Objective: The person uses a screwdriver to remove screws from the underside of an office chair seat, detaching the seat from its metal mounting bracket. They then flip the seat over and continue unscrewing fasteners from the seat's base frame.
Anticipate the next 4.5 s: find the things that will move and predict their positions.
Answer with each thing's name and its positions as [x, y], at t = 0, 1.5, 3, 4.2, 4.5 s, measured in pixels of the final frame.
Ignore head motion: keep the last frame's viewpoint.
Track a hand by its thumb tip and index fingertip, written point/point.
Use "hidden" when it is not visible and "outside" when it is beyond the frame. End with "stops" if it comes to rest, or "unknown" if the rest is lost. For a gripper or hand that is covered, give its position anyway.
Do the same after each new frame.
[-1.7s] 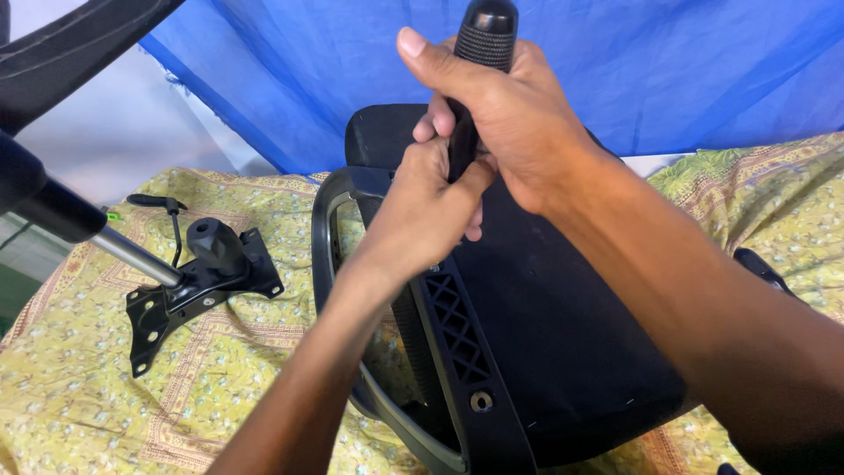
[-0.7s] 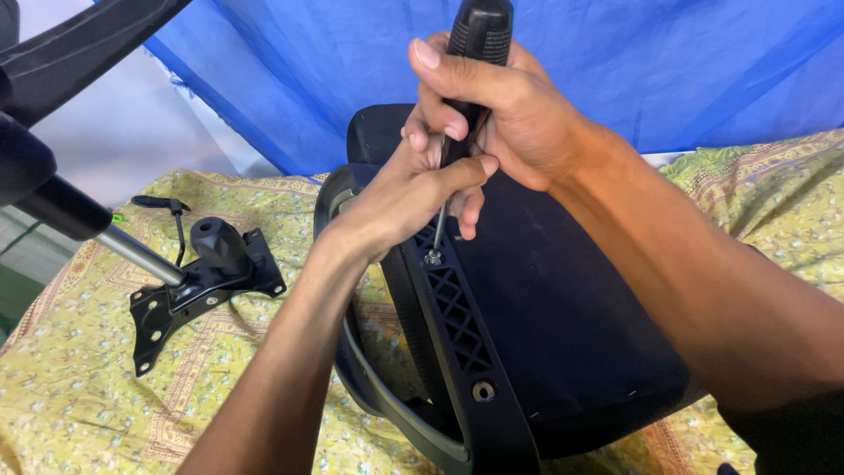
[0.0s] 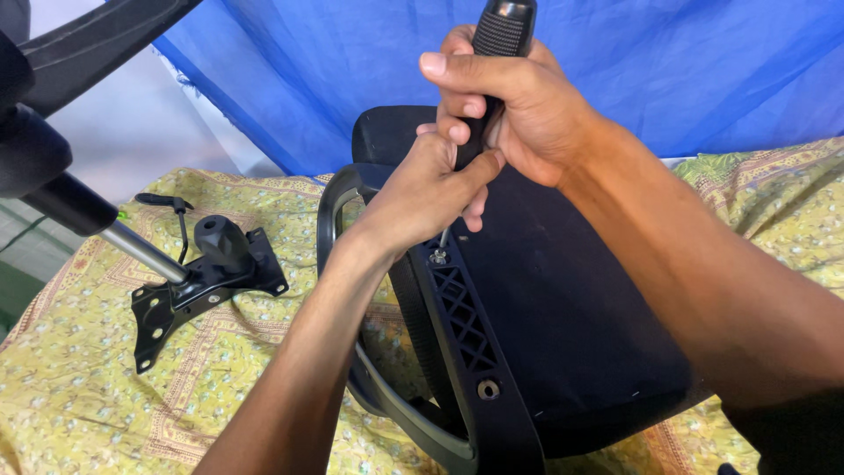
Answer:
black ribbed-handle screwdriver: [477, 116] [495, 193] [471, 198] [455, 218] [459, 218]
left hand: [503, 153]/[484, 188] [505, 194]/[513, 220] [346, 217]/[364, 234] [345, 240]/[363, 260] [348, 240]/[368, 261]
right hand: [428, 61]/[466, 69] [479, 216]/[465, 210] [455, 240]/[464, 197] [464, 250]/[471, 223] [464, 256]/[473, 223]

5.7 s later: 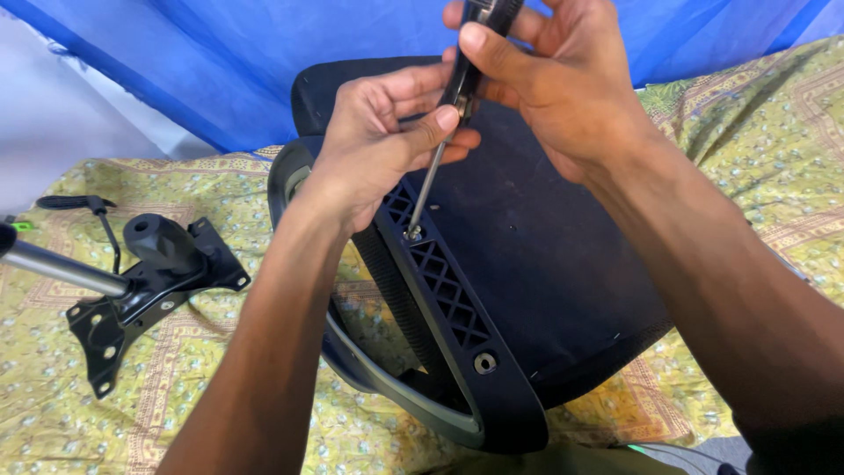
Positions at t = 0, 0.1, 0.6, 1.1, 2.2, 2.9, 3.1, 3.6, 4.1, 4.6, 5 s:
black ribbed-handle screwdriver: [464, 79] [458, 79] [445, 72] [441, 58] [401, 52] [415, 61] [422, 47] [427, 53] [425, 53] [410, 51] [422, 49]
left hand: [458, 112]/[465, 68] [456, 107]/[463, 62] [447, 108]/[443, 71] [469, 102]/[465, 113] [430, 80]/[433, 103] [456, 83]/[453, 116] [457, 83]/[446, 118] [467, 90]/[456, 129] [464, 82]/[455, 99] [444, 74]/[424, 110] [457, 80]/[447, 115]
right hand: [470, 36]/outside [460, 30]/outside [450, 35]/outside outside/[413, 30] [350, 21]/outside [349, 2]/[354, 28] outside outside/[401, 18] outside/[409, 41] [345, 0]/outside outside

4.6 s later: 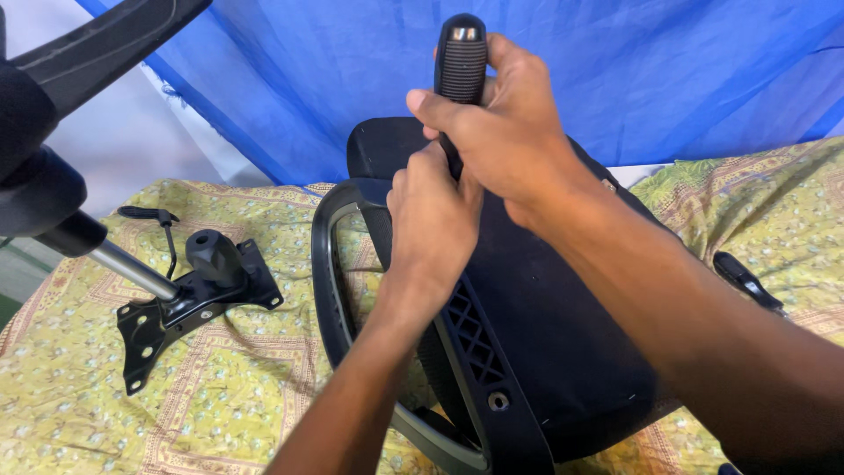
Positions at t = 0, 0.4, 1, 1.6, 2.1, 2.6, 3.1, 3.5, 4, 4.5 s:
black ribbed-handle screwdriver: [455, 135] [464, 135] [340, 134] [358, 262] [361, 286] [369, 341] [384, 404] [399, 447] [372, 434] outside
black office chair seat with armrest: [530, 294] [530, 294] [530, 294] [522, 268] [509, 286] [519, 315] [545, 354] [551, 374] [554, 382] [547, 408]
left hand: [482, 154]/[462, 181] [492, 160]/[481, 187] [376, 131]/[382, 161] [398, 231]/[398, 253] [415, 258]/[400, 272] [432, 306]/[416, 306] [454, 360]/[426, 369] [469, 393]/[434, 407] [447, 381]/[418, 388] [455, 448]/outside
right hand: [408, 97]/[433, 74] [426, 80]/[450, 96] [483, 83]/[457, 104] [420, 361]/[455, 230] [446, 388]/[448, 235] [499, 448]/[482, 278] outside/[482, 302] outside/[490, 318] outside/[496, 361] outside/[504, 417]

